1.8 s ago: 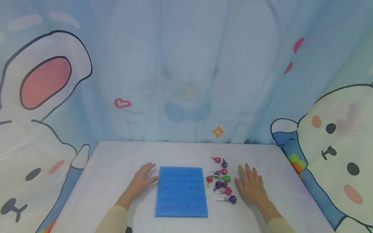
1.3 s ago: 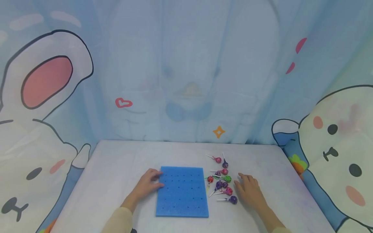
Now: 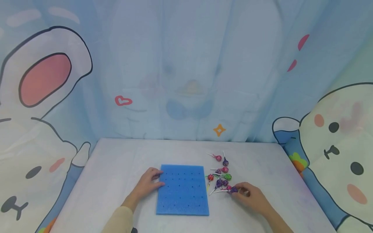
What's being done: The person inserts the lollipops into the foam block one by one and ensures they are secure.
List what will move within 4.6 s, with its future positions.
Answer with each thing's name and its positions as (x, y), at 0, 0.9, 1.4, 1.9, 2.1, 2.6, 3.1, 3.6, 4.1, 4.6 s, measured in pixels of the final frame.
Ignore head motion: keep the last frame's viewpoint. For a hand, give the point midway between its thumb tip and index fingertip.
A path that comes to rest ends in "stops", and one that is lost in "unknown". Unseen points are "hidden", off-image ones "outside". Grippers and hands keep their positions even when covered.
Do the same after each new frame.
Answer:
purple lollipop: (234, 190) (227, 175) (200, 164) (177, 162) (173, 164) (171, 163) (168, 165) stops
right hand: (241, 188) (236, 172) (210, 162) (188, 160) (184, 161) (182, 161) (179, 164) (176, 164) (175, 165) (178, 162)

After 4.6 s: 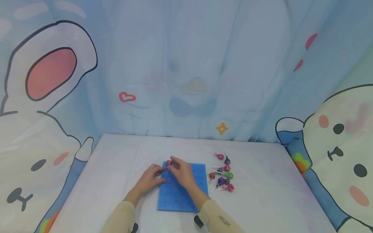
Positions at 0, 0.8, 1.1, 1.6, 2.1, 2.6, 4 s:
green lollipop: (229, 175) (229, 175) (229, 175) (229, 175) (228, 175) (228, 175) (229, 166)
right hand: (180, 160) (214, 155) (230, 158) (243, 165) (242, 169) (240, 170) (240, 163)

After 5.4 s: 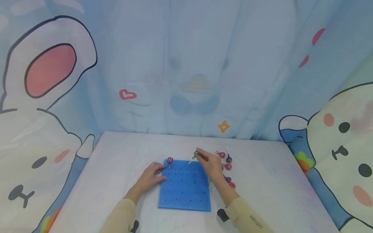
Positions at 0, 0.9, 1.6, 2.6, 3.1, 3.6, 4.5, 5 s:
green lollipop: (196, 154) (186, 160) (182, 161) stops
right hand: (207, 152) (197, 157) (193, 159) (193, 160) (199, 157) (214, 162) (243, 173) (242, 180)

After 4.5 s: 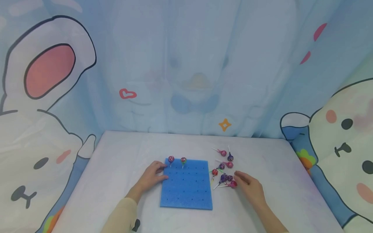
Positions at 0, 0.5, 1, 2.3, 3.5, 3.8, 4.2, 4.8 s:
pink lollipop: (233, 184) (233, 184) (234, 184) (227, 166) (202, 156) (200, 156) (199, 158) (197, 160)
right hand: (244, 172) (243, 178) (242, 182) (236, 164) (211, 153) (210, 154) (208, 156) (207, 158)

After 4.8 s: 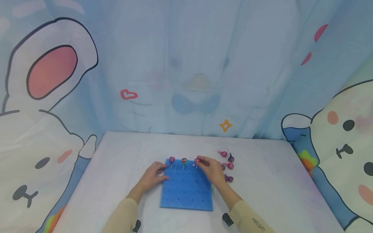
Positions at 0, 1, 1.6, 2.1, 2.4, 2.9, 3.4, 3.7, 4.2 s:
right hand: (207, 159) (214, 158) (227, 160) (240, 164) (244, 168) (244, 173) (240, 176) stops

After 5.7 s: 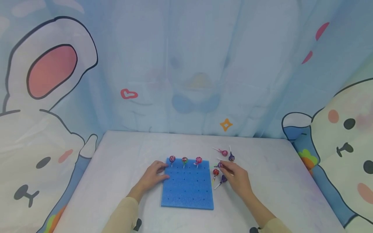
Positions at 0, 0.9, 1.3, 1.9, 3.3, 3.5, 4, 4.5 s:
magenta-purple lollipop: (220, 165) (192, 164) (189, 165) (188, 168) stops
right hand: (230, 164) (201, 162) (199, 164) (197, 166) (206, 166) (213, 166) (233, 165) (239, 171)

